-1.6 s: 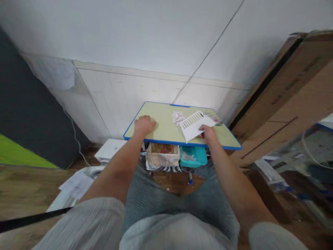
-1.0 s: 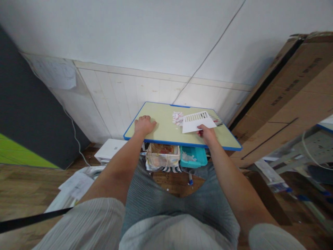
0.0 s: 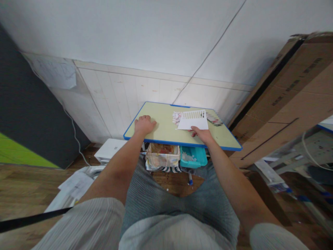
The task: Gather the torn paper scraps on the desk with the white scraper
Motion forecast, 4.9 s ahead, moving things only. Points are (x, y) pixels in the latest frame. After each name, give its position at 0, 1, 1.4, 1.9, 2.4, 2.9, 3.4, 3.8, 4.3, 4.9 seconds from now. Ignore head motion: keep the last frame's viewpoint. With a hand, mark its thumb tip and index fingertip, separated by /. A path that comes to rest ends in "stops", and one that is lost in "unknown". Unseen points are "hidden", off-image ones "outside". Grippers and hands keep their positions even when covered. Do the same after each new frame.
white scraper card with printed stripes: (193, 120) (192, 123) (196, 126) (197, 122) (199, 122) (198, 112) (188, 113) (176, 111) (186, 116) (201, 119)
right hand: (190, 127)/(192, 128) (191, 130)/(194, 130) (198, 129)/(199, 125) (197, 127)/(199, 125) (197, 124)/(198, 124) (199, 113)/(199, 114) (187, 114)/(189, 115) (177, 112)/(176, 116) (183, 114)/(185, 115) (194, 122)/(196, 125)

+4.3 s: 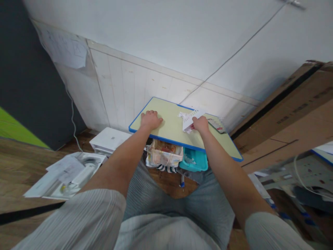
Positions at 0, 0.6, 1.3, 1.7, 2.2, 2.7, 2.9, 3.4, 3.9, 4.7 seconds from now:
white scraper card with printed stripes: (192, 119) (208, 124) (205, 124) (206, 124) (206, 125) (204, 125) (203, 128) (205, 128) (204, 124) (201, 123)
pile of torn paper scraps: (184, 118) (192, 120) stops
right hand: (189, 116)/(191, 118) (200, 126)/(202, 129) (195, 130)/(198, 133) (196, 129)/(200, 134) (200, 132)/(202, 135) (198, 132)/(200, 136) (200, 135)/(202, 136) (203, 134)/(204, 132) (195, 130)/(198, 134) (193, 129)/(196, 132)

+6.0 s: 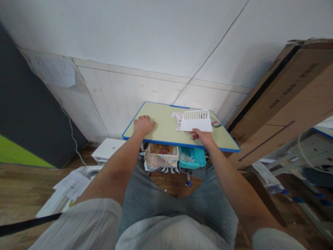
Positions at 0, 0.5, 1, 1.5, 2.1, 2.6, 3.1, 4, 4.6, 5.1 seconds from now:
white scraper card with printed stripes: (196, 121) (193, 122) (194, 123) (195, 123) (196, 122) (194, 122) (191, 125) (194, 123) (200, 120) (201, 121)

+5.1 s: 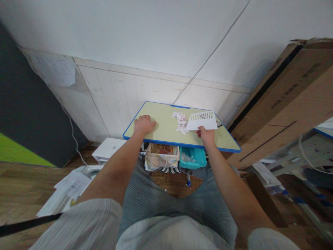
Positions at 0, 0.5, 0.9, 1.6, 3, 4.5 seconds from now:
white scraper card with printed stripes: (202, 121) (199, 122) (200, 121) (199, 121) (198, 122) (194, 127)

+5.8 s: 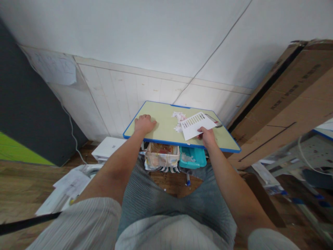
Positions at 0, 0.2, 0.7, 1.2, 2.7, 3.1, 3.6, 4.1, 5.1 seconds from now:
white scraper card with printed stripes: (197, 125) (196, 126) (198, 125) (198, 124) (202, 120) (201, 122) (202, 121) (201, 122) (198, 124)

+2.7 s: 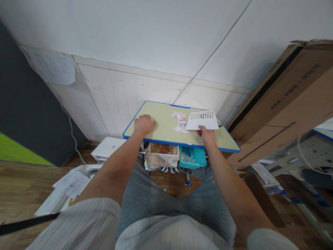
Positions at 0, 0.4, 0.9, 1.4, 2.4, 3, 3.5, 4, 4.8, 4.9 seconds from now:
white scraper card with printed stripes: (202, 120) (201, 122) (202, 121) (201, 122) (198, 124) (195, 125) (195, 124) (195, 124) (197, 123) (198, 123)
right hand: (198, 126)/(200, 125) (199, 127)/(200, 127) (199, 127)/(200, 128) (198, 127)/(199, 129) (197, 129)/(198, 130) (195, 129)/(196, 131) (193, 129)/(196, 132) (193, 129)/(196, 131) (195, 129)/(198, 130) (196, 129)/(198, 130)

